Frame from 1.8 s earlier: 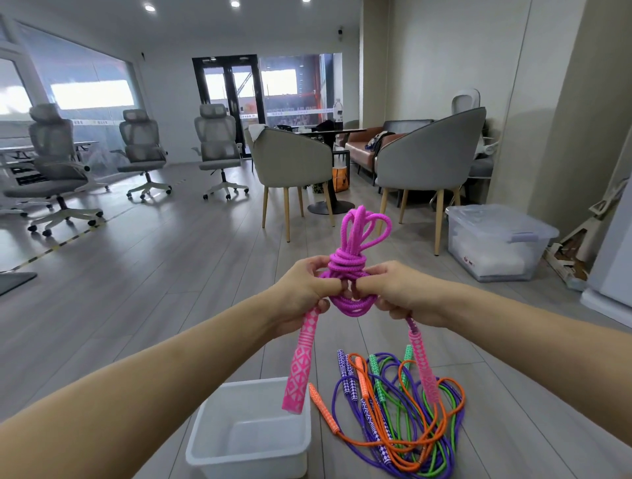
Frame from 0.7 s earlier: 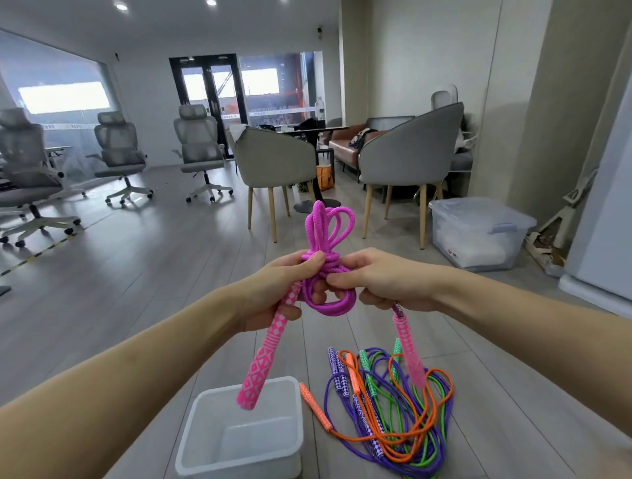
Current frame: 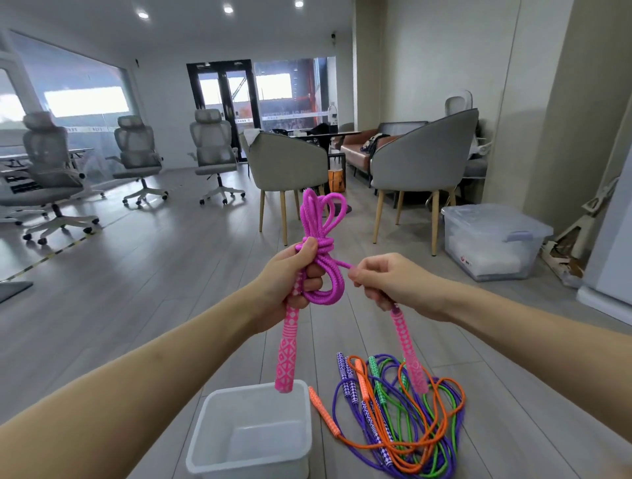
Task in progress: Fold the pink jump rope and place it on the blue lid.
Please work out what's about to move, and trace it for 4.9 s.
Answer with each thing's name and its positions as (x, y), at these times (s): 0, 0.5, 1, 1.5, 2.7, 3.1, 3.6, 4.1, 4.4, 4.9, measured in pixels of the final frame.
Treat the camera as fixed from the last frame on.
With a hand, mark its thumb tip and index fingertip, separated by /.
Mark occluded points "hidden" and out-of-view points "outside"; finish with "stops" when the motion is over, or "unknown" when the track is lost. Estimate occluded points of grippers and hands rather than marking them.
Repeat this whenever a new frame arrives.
pink jump rope: (318, 255) (304, 251) (303, 268) (326, 276) (332, 273) (333, 276) (333, 276) (336, 270) (333, 272) (338, 268)
left hand: (318, 240)/(331, 253) (306, 236)/(316, 254) (304, 256)/(312, 270) (328, 264)/(334, 282) (337, 268)/(335, 270) (339, 272)/(334, 268) (335, 270)/(336, 275) (340, 264)/(340, 265) (339, 268)/(337, 264) (344, 266)/(340, 260)
right hand: (347, 273)/(355, 287) (368, 337)/(365, 320) (357, 249)/(357, 263) (361, 232)/(362, 239) (377, 231)/(382, 232) (379, 234)/(383, 235) (380, 234)/(386, 236) (379, 224)/(383, 226) (368, 229)/(374, 227) (377, 233)/(381, 225)

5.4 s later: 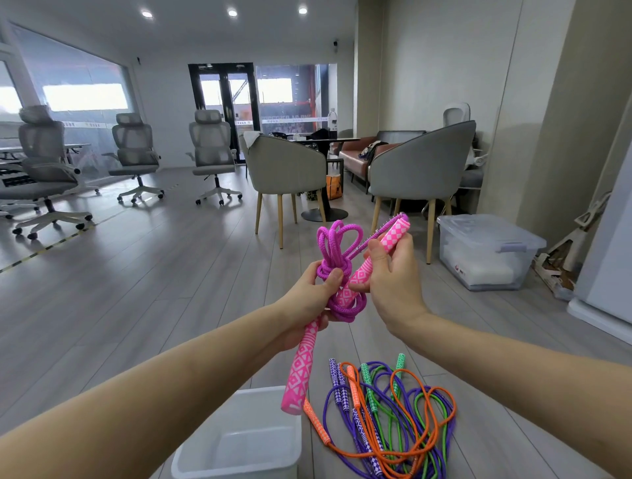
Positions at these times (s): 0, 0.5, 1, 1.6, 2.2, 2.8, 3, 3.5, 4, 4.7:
pink jump rope: (337, 274) (323, 274) (322, 267) (316, 262) (310, 247) (313, 256) (326, 266) (331, 277) (335, 289) (351, 288)
left hand: (342, 269)/(340, 268) (329, 271)/(326, 266) (327, 263)/(324, 261) (317, 255)/(325, 268) (303, 236)/(320, 250) (308, 246)/(318, 255) (326, 258)/(327, 245) (334, 264)/(342, 252) (341, 265)/(354, 270) (350, 270)/(361, 276)
right hand: (373, 240)/(382, 228) (353, 248)/(353, 243) (358, 247)/(362, 239) (327, 294)/(342, 266) (333, 357)/(344, 356) (345, 301)/(336, 291) (356, 239)/(348, 236) (353, 233)/(356, 224) (345, 238)/(341, 232) (369, 222)/(361, 234)

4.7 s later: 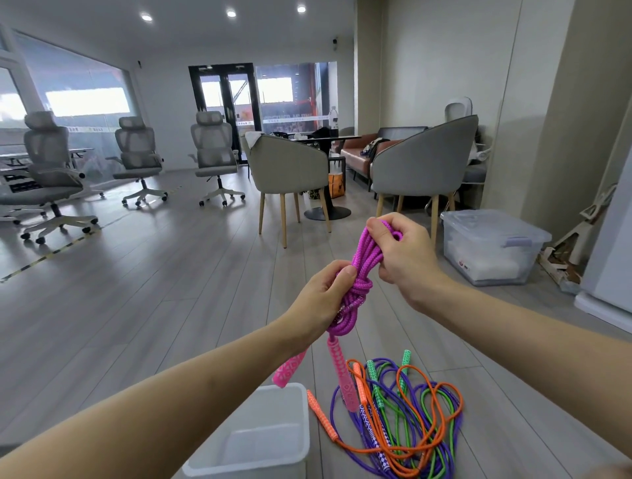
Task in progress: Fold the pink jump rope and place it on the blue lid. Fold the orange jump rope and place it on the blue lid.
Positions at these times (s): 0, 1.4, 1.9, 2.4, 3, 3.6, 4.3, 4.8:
pink jump rope: (355, 284) (236, 357) (217, 382) outside outside outside outside outside
left hand: (354, 267)/(365, 273) (220, 372)/(233, 362) (193, 406)/(186, 392) outside outside outside outside outside
right hand: (372, 219)/(365, 231) (224, 317)/(219, 314) (212, 361)/(209, 353) (204, 460)/(201, 457) outside outside outside outside

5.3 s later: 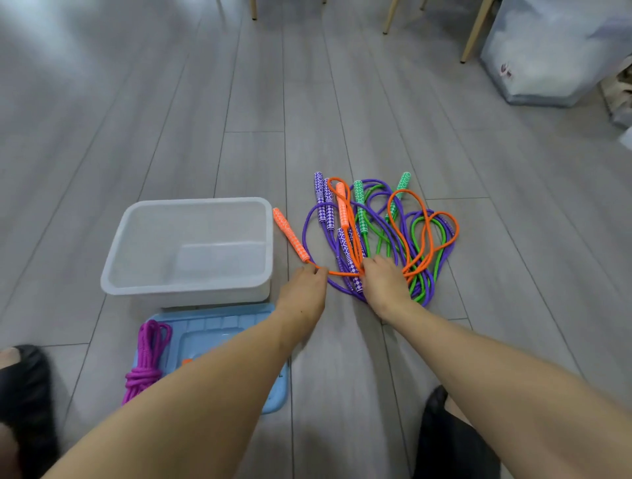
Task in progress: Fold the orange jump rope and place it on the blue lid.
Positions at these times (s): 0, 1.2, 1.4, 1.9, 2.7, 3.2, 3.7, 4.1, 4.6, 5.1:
orange jump rope: (380, 245) (283, 159) (276, 154) (289, 149) (289, 141) (155, 97) (299, 187) (293, 192) (297, 222) (275, 151)
left hand: (316, 283)/(322, 272) (217, 105)/(265, 121) (235, 126)/(284, 117) (262, 92)/(304, 89) (276, 104)/(313, 119) (111, 25)/(160, 44) (300, 152)/(318, 194) (288, 155)/(318, 192) (317, 226)/(324, 250) (261, 121)/(312, 152)
right hand: (364, 273)/(364, 267) (402, 130)/(391, 146) (364, 143)/(339, 122) (344, 165)/(322, 144) (313, 173)/(295, 155) (338, 238)/(320, 237) (297, 235)/(307, 216) (343, 212)/(362, 207) (331, 226)/(376, 217) (446, 145)/(433, 157)

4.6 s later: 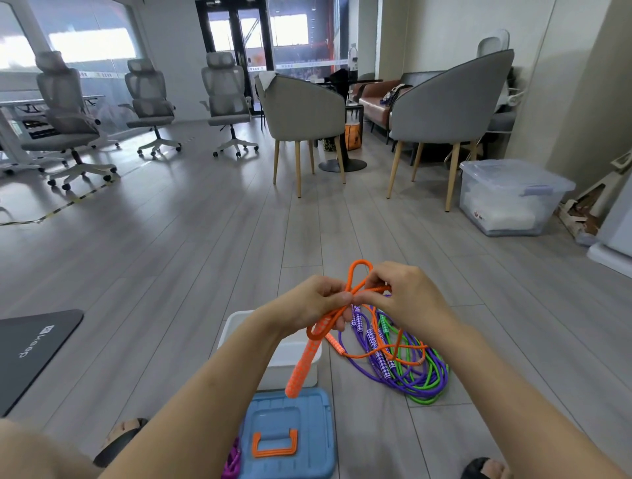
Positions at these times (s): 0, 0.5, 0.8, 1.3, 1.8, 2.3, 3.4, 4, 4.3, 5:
orange jump rope: (341, 300) (331, 274) (346, 275) (346, 276) (277, 246) (311, 260) (337, 288) (326, 279) (330, 279) (276, 253)
left hand: (349, 294)/(352, 306) (331, 265)/(345, 272) (349, 268)/(363, 266) (350, 270)/(361, 276) (270, 224)/(278, 228) (318, 243)/(327, 258) (349, 292)/(342, 306) (337, 265)/(342, 281) (342, 261)/(351, 277) (261, 219)/(279, 236)
right hand: (353, 296)/(368, 291) (393, 268)/(389, 272) (371, 263)/(370, 262) (360, 271)/(369, 274) (355, 293)/(355, 300) (353, 275)/(348, 276) (377, 278)/(393, 284) (366, 263)/(360, 257) (347, 277)/(341, 273) (350, 306)/(348, 316)

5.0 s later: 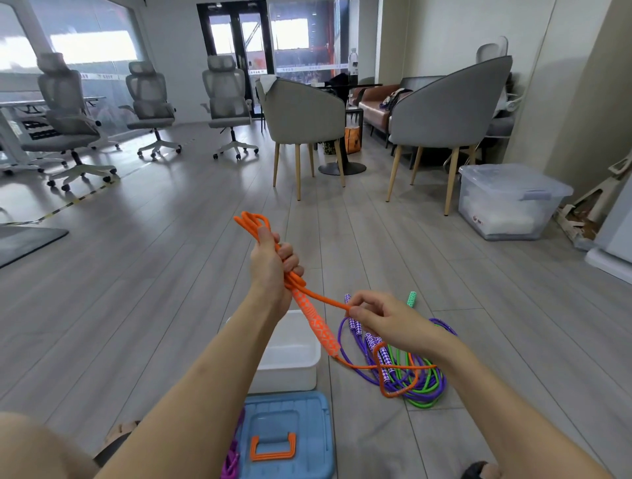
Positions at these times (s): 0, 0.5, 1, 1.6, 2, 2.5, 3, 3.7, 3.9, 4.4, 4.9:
orange jump rope: (276, 256) (329, 284) (338, 293) (314, 274) (262, 247) (326, 266) (317, 266) (336, 274) (335, 275) (256, 242) (327, 279)
left hand: (262, 222)/(280, 239) (339, 267)/(342, 289) (353, 274)/(353, 295) (332, 260)/(335, 274) (273, 225)/(278, 235) (348, 246)/(345, 264) (334, 248)/(326, 264) (350, 259)/(360, 271) (345, 260)/(350, 277) (250, 214)/(261, 229) (340, 255)/(346, 278)
right hand: (350, 309)/(348, 319) (349, 286)/(351, 286) (349, 293)/(366, 289) (384, 287)/(391, 278) (406, 285)/(399, 294) (361, 295)/(369, 272) (385, 272)/(377, 277) (359, 270)/(356, 265) (349, 276)/(357, 277) (349, 301)/(349, 314) (353, 277)/(352, 277)

